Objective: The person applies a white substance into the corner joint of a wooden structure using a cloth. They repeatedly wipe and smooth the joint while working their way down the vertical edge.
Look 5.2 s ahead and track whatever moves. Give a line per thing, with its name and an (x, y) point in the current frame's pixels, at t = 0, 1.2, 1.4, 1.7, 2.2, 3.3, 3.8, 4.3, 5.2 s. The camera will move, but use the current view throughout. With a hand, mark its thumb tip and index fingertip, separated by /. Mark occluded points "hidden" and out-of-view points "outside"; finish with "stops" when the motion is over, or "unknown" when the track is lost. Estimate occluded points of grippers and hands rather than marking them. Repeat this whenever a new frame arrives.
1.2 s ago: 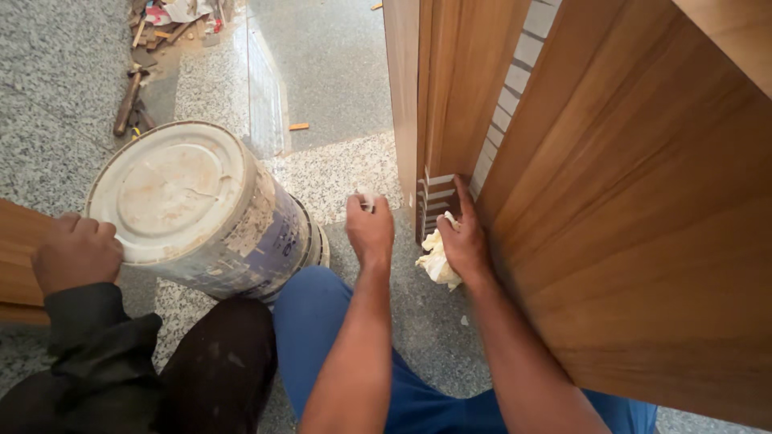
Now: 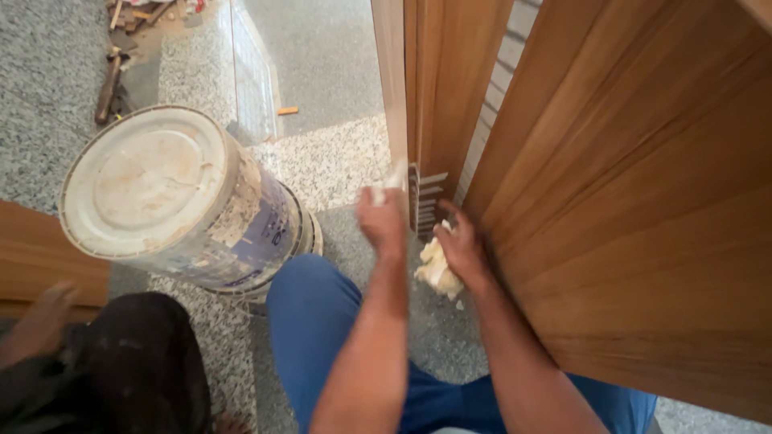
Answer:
large crumpled cream wad of masking tape: (437, 268) (427, 278) (426, 279) (442, 299) (435, 279) (428, 237) (423, 248) (424, 259) (435, 259)
small bunch of white tape strips: (381, 193) (417, 192) (423, 192) (414, 207) (411, 202) (393, 218) (387, 221) (407, 195) (413, 216)
left hand: (392, 187)/(385, 192) (432, 188)/(424, 190) (269, 286)/(267, 264) (132, 370)/(144, 339) (135, 373)/(144, 345) (137, 363)/(148, 336) (139, 365)/(149, 334) (155, 358)/(168, 327) (154, 353)/(163, 324)
right hand: (437, 229)/(442, 204) (430, 254)/(425, 251) (437, 248)/(428, 251) (439, 255)/(436, 253) (436, 235)/(454, 199) (445, 203)/(449, 205) (427, 213)/(431, 210) (414, 220)/(417, 215) (439, 225)/(440, 204)

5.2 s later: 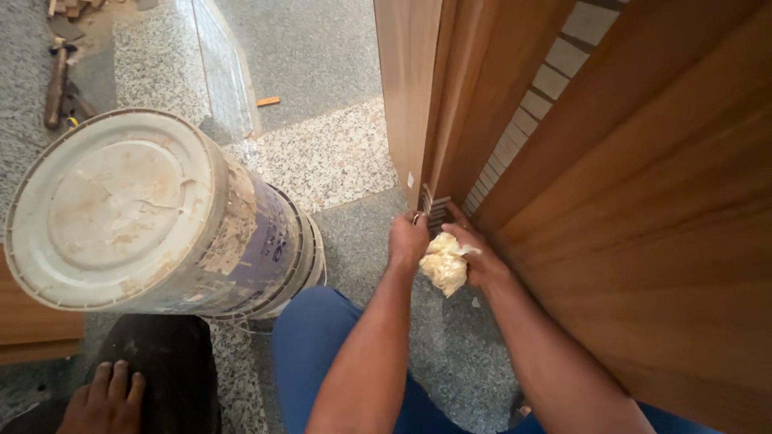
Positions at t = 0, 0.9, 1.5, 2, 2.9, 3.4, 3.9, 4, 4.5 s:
large crumpled cream wad of masking tape: (444, 263) (447, 251) (430, 235) (437, 230) (433, 275) (434, 252) (429, 240) (427, 239) (430, 260)
small bunch of white tape strips: (416, 217) (415, 217) (386, 213) (403, 215) (418, 202) (396, 218) (389, 221) (389, 220) (410, 210)
left hand: (139, 391)/(147, 357) (122, 386)/(131, 356) (387, 210)/(387, 213) (410, 206)/(409, 207) (418, 200)/(408, 195) (387, 211)/(392, 203) (398, 210)/(398, 216) (399, 211)/(399, 217) (423, 208)/(417, 210)
right hand: (446, 226)/(445, 203) (449, 221)/(439, 208) (442, 203)/(436, 206) (452, 196)/(454, 196) (438, 237)/(437, 233) (448, 228)/(447, 207) (444, 209)/(447, 207) (443, 209)/(447, 208) (423, 227)/(420, 222)

